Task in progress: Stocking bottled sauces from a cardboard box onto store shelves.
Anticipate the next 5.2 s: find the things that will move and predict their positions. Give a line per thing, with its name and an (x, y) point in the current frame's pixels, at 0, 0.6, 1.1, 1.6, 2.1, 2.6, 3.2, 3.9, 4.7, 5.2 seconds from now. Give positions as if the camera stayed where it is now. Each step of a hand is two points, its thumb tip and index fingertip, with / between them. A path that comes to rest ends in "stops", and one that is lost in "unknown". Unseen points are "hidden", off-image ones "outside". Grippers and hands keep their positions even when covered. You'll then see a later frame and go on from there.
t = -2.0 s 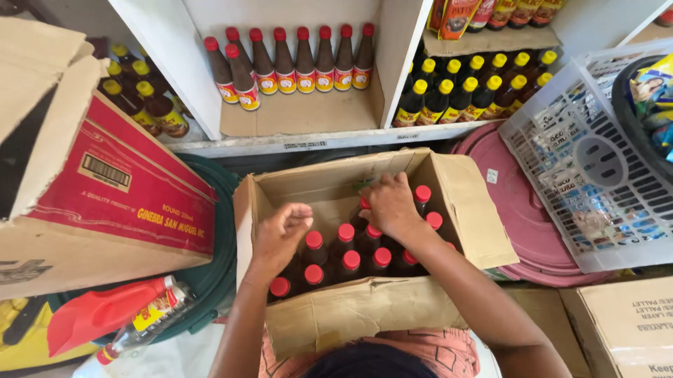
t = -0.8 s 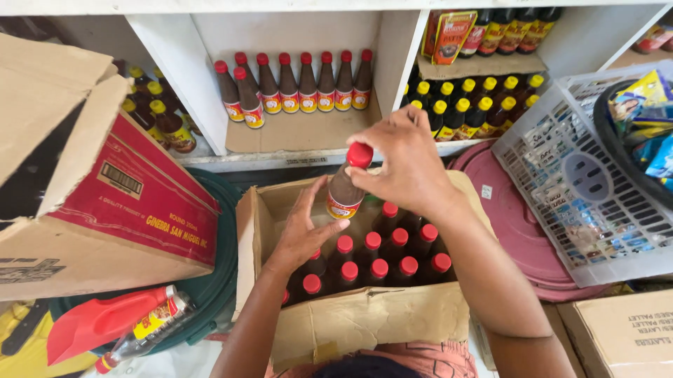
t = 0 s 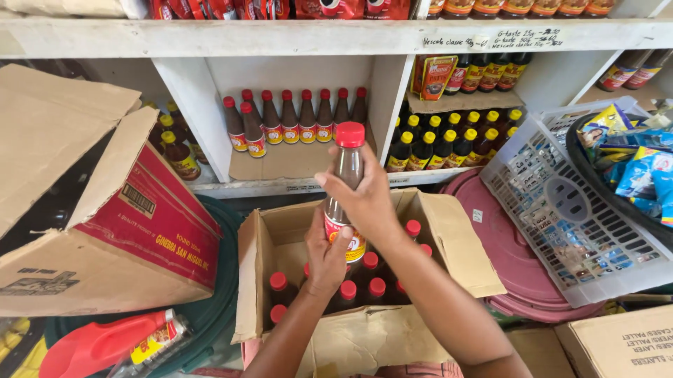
red-capped brown sauce bottle: (346, 200) (351, 205) (342, 258) (348, 276) (337, 258) (350, 248) (349, 239) (314, 221) (329, 231) (350, 216)
left hand: (347, 227)/(340, 200) (351, 246)/(354, 213) (363, 285)/(335, 234) (359, 293)/(331, 252) (355, 287)/(332, 261) (320, 248)/(336, 243) (378, 266)/(351, 230) (338, 242)/(305, 211) (300, 229)/(322, 228) (337, 246)/(327, 220)
right hand: (320, 178)/(334, 151) (352, 168)/(334, 172) (352, 257)/(400, 156) (364, 262)/(372, 236) (401, 266)/(384, 268) (353, 280)/(352, 249) (386, 244)/(354, 239) (398, 235)/(367, 229) (320, 274)/(334, 231) (338, 253)/(354, 222)

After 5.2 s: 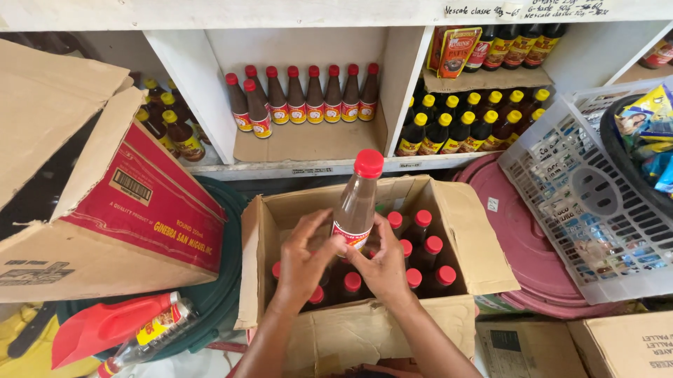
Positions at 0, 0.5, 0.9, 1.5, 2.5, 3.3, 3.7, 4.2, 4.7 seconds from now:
red-capped brown sauce bottle: (355, 207) (331, 171) (305, 94) (287, 99) (279, 98) (277, 101) (275, 107) stops
left hand: (341, 239)/(331, 211) (352, 214)/(327, 184) (329, 155)/(312, 126) (311, 145)/(300, 132) (277, 139)/(279, 137) (279, 141)/(281, 137) (283, 138)/(281, 138) (291, 145)/(296, 142) (299, 209)/(304, 199)
right hand: (343, 246)/(360, 212) (349, 225)/(351, 186) (315, 128)/(323, 98) (293, 129)/(304, 114) (279, 121)/(287, 106) (281, 130)/(286, 120) (291, 129)/(300, 130) (332, 153)/(328, 140) (340, 223)/(334, 209)

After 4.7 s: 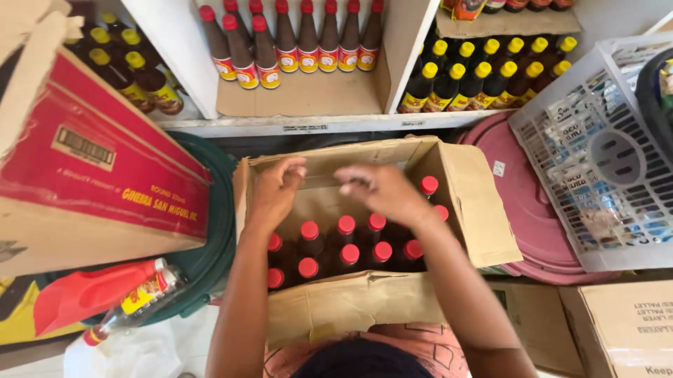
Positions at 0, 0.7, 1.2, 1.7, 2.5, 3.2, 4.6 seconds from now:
red-capped brown sauce bottle: (310, 240) (310, 245) (312, 241) (322, 200) (363, 213) (376, 219) (357, 214)
left hand: (299, 173)/(304, 162) (295, 190)/(295, 179) (302, 188)/(301, 182) (295, 206)/(319, 178) (378, 253)/(354, 199) (381, 263)/(367, 212) (392, 243)/(369, 192)
right hand: (344, 191)/(338, 175) (308, 257)/(307, 229) (307, 249)/(314, 221) (334, 177)/(338, 163) (387, 163)/(384, 137) (365, 195)/(375, 180) (380, 260)/(375, 205)

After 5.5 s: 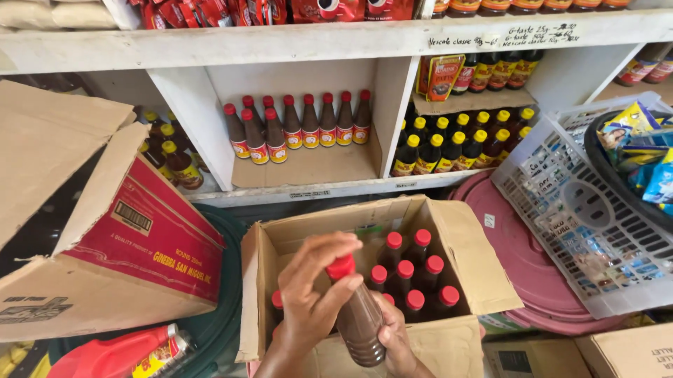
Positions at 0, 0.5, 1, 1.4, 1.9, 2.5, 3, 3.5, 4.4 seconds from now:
red-capped brown sauce bottle: (356, 313) (352, 262) (329, 246) (307, 225) (315, 240) (357, 279) (373, 240) (350, 236) (326, 195)
left hand: (360, 275)/(350, 246) (382, 292)/(355, 252) (358, 269)/(310, 237) (331, 251)/(309, 223) (318, 258)/(316, 227) (339, 287)/(375, 271) (356, 273)/(370, 253) (321, 258)/(334, 240) (342, 224)/(318, 194)
right hand: (388, 332)/(351, 294) (380, 280)/(357, 258) (391, 266)/(343, 265) (378, 297)/(362, 289) (329, 304)/(342, 264) (384, 236)/(361, 216) (381, 214)/(371, 196) (356, 217)/(350, 198) (330, 188)/(333, 165)

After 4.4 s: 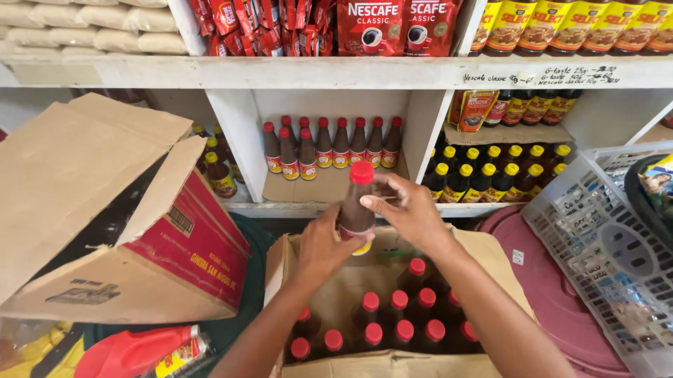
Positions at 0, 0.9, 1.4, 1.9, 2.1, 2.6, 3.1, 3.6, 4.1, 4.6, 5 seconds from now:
red-capped brown sauce bottle: (359, 208) (346, 168) (335, 158) (332, 155) (332, 156) (332, 157) (326, 148) stops
left hand: (371, 237)/(350, 207) (341, 191)/(337, 194) (327, 178)/(326, 178) (325, 177)/(326, 173) (325, 177)/(325, 174) (327, 179)/(328, 178) (315, 175)/(322, 173) (327, 257)/(332, 248) (333, 270)/(333, 260) (338, 276)/(336, 267) (338, 277)/(337, 268)
right hand: (364, 201)/(366, 179) (343, 174)/(351, 159) (333, 162)/(341, 149) (328, 160)/(338, 151) (327, 161)/(338, 151) (333, 172)/(344, 156) (353, 177)/(350, 167) (410, 233)/(409, 222) (418, 265)/(428, 250) (415, 266)/(426, 249) (388, 283)/(396, 261)

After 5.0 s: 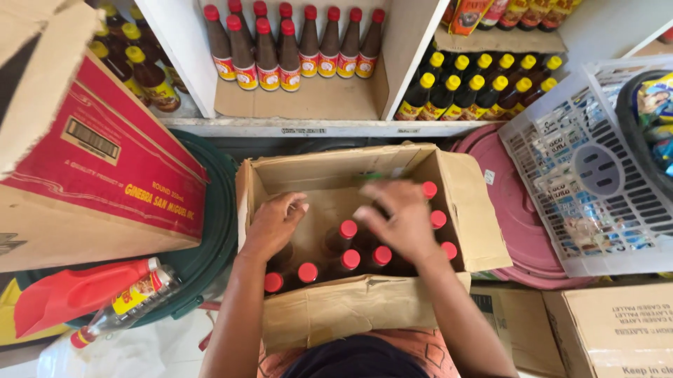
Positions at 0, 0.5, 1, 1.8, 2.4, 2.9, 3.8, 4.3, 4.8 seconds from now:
red-capped brown sauce bottle: (343, 237) (335, 230) (348, 187) (358, 211) (367, 245) (308, 178) (372, 177) (340, 213) (284, 200)
left hand: (306, 207)/(304, 197) (306, 205)/(306, 194) (359, 253)/(347, 182) (378, 253)/(345, 201) (346, 307)/(378, 250) (317, 229)/(309, 182) (323, 219)/(340, 234) (369, 266)/(338, 204) (335, 230)/(278, 187)
right hand: (358, 214)/(366, 191) (334, 230)/(345, 216) (360, 172)/(372, 161) (429, 160)/(486, 102) (399, 313)/(347, 263) (329, 315)/(349, 257) (384, 200)/(362, 148) (390, 195)/(341, 181) (348, 227)/(326, 189)

